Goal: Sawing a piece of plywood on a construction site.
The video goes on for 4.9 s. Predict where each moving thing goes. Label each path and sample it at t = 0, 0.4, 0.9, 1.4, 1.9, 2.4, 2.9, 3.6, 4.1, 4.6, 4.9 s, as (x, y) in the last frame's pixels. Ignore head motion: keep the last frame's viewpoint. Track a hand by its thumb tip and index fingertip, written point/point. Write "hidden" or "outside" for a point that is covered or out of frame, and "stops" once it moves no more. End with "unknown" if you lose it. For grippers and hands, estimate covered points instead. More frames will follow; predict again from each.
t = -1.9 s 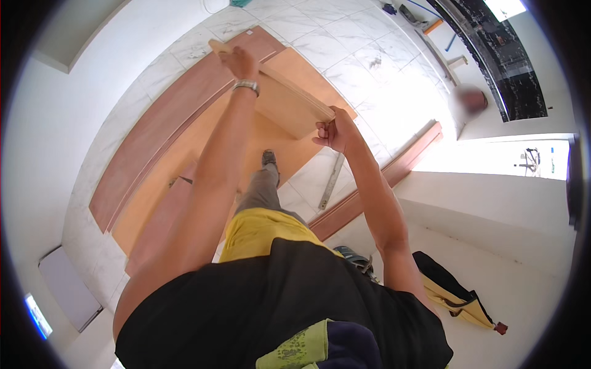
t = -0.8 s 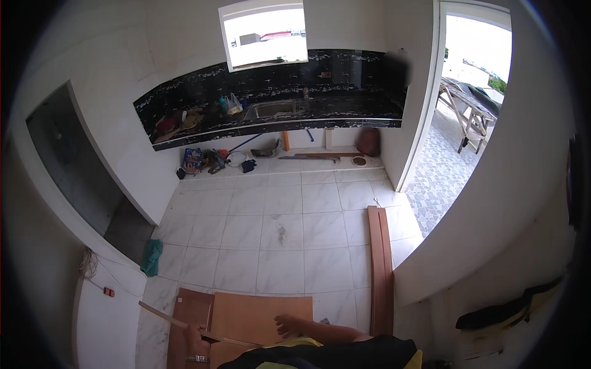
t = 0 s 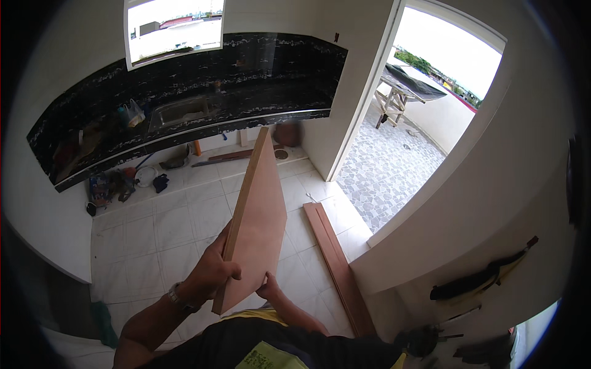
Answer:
reddish-brown rectangular plywood panel: (259, 221) (273, 147) (325, 68) (349, 39) (344, 26) (341, 15) (335, 11) (335, 14) (335, 17) (338, 19) (333, 13)
left hand: (237, 276)/(240, 223) (206, 196)/(212, 162) (265, 127)/(263, 126) (317, 99)/(321, 101) (336, 65)/(340, 67) (333, 48)/(338, 50) (329, 41)/(333, 42) (333, 41)/(337, 48) (331, 39)/(333, 46) stops
right hand: (267, 268)/(253, 270) (316, 190)/(308, 184) (352, 87)/(351, 88) (355, 53)/(359, 54) (359, 26)/(360, 28) (359, 14)/(360, 14) (349, 7)/(352, 8) stops

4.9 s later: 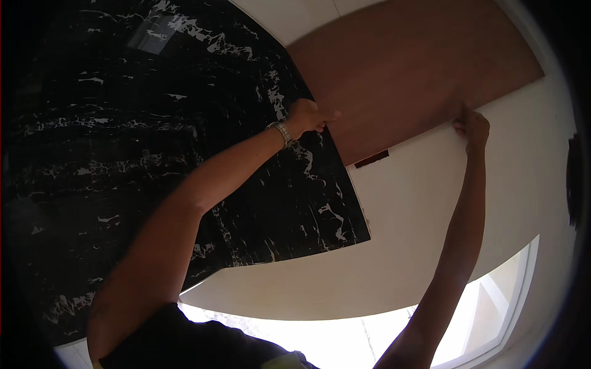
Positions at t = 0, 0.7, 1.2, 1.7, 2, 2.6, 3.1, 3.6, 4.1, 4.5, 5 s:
reddish-brown rectangular plywood panel: (425, 69) (410, 60) (417, 68) (419, 71) (410, 65) (399, 65) (405, 92) (409, 102) (420, 88) (422, 68) (417, 71)
left hand: (339, 111)/(323, 117) (329, 109)/(320, 120) (325, 103)/(320, 117) (322, 102)/(318, 116) (320, 101)/(305, 98) (319, 95)/(309, 86) (315, 88)/(299, 77) (316, 89)/(299, 76) (312, 91)/(298, 61) (310, 93)/(300, 59) (310, 94)/(296, 55)
right hand: (464, 101)/(461, 114) (475, 112)/(471, 121) (474, 108)/(468, 113) (472, 104)/(466, 115) (474, 100)/(468, 114) (484, 104)/(479, 116) (487, 105)/(485, 113) (482, 111)/(489, 108) (485, 107)/(482, 120) (487, 96)/(501, 107) (490, 100)/(499, 108)

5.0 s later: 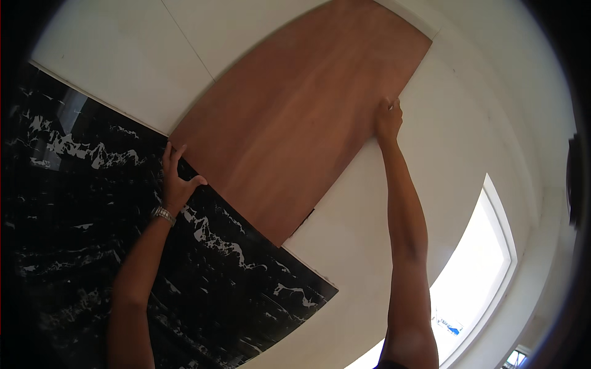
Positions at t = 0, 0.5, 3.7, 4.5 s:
reddish-brown rectangular plywood panel: (305, 109) (300, 107) (292, 140) (302, 103)
left hand: (208, 182)/(181, 144) (207, 180)/(187, 147) (178, 147)/(185, 126) (176, 148)/(191, 125)
right hand: (385, 97)/(396, 99) (383, 95)/(387, 103) (366, 105)/(388, 111) (357, 115)/(380, 116)

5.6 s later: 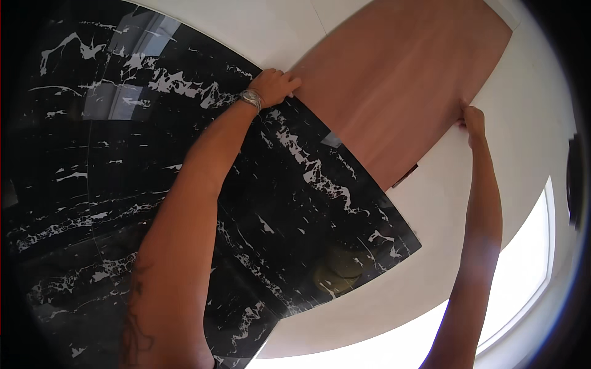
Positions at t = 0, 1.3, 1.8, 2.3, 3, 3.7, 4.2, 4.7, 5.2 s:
reddish-brown rectangular plywood panel: (411, 78) (416, 73) (408, 78) (403, 85) (406, 72) (405, 76) (402, 88) (409, 81) (404, 100)
left hand: (290, 93)/(290, 85) (279, 94)/(294, 78) (270, 85)/(290, 74) (275, 86)/(287, 69) (269, 80)/(281, 65) (275, 88)/(289, 63) (279, 85)/(293, 61) (275, 68)/(290, 63) (280, 82)/(281, 64)

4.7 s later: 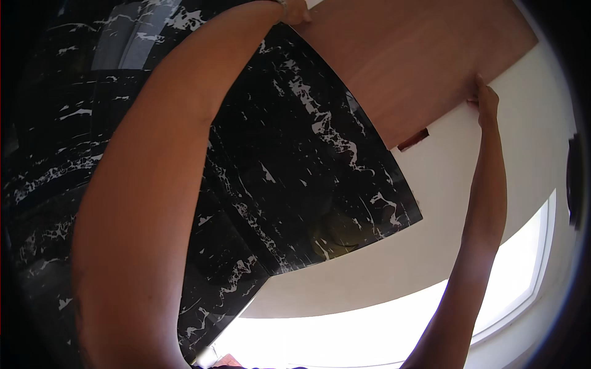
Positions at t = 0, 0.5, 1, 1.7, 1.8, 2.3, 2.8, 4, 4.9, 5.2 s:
reddish-brown rectangular plywood panel: (429, 54) (422, 70) (424, 41) (435, 28) (436, 26) (427, 34) (394, 67) (397, 110) (435, 34) (435, 29)
left hand: (294, 21)/(310, 19) (299, 34)/(301, 18) (283, 28)/(303, 22) (285, 34)/(303, 24) (286, 35)/(304, 25) (288, 32)/(306, 23) (288, 25)/(309, 20) (290, 16)/(303, 22) (287, 23)/(305, 20) (287, 25)/(305, 21)
right hand: (476, 73)/(473, 88) (476, 74)/(475, 85) (463, 78)/(470, 87) (457, 82)/(460, 90) (457, 84)/(461, 92) (461, 83)/(463, 93) (460, 84)/(465, 101) (469, 85)/(469, 98) (457, 81)/(463, 95) (454, 81)/(462, 95)

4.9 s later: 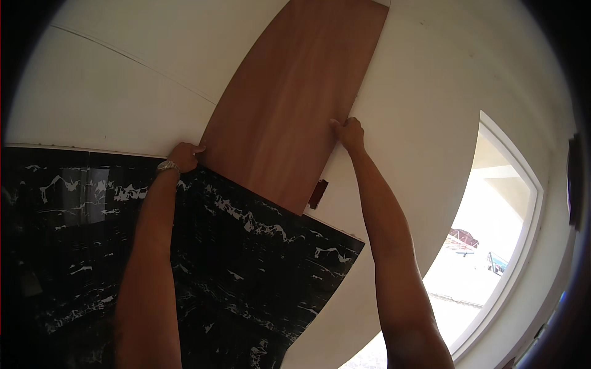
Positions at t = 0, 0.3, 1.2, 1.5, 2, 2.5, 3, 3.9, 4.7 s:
reddish-brown rectangular plywood panel: (294, 97) (292, 92) (291, 100) (279, 133) (292, 102) (296, 93) (292, 94) (296, 104) (435, 277)
left hand: (192, 157)/(204, 147) (193, 158)/(204, 147) (193, 158)/(205, 146) (192, 157)/(204, 143) (189, 158)/(202, 150) (190, 158)/(202, 150) (225, 181)/(222, 186) (207, 156)/(205, 153) (246, 299)/(234, 281)
right hand: (331, 120)/(345, 125) (330, 121)/(345, 124) (331, 120)/(346, 122) (330, 117)/(344, 118) (329, 120)/(345, 119) (329, 115)/(337, 122) (330, 99)/(341, 108) (340, 99)/(345, 107) (479, 313)/(468, 309)

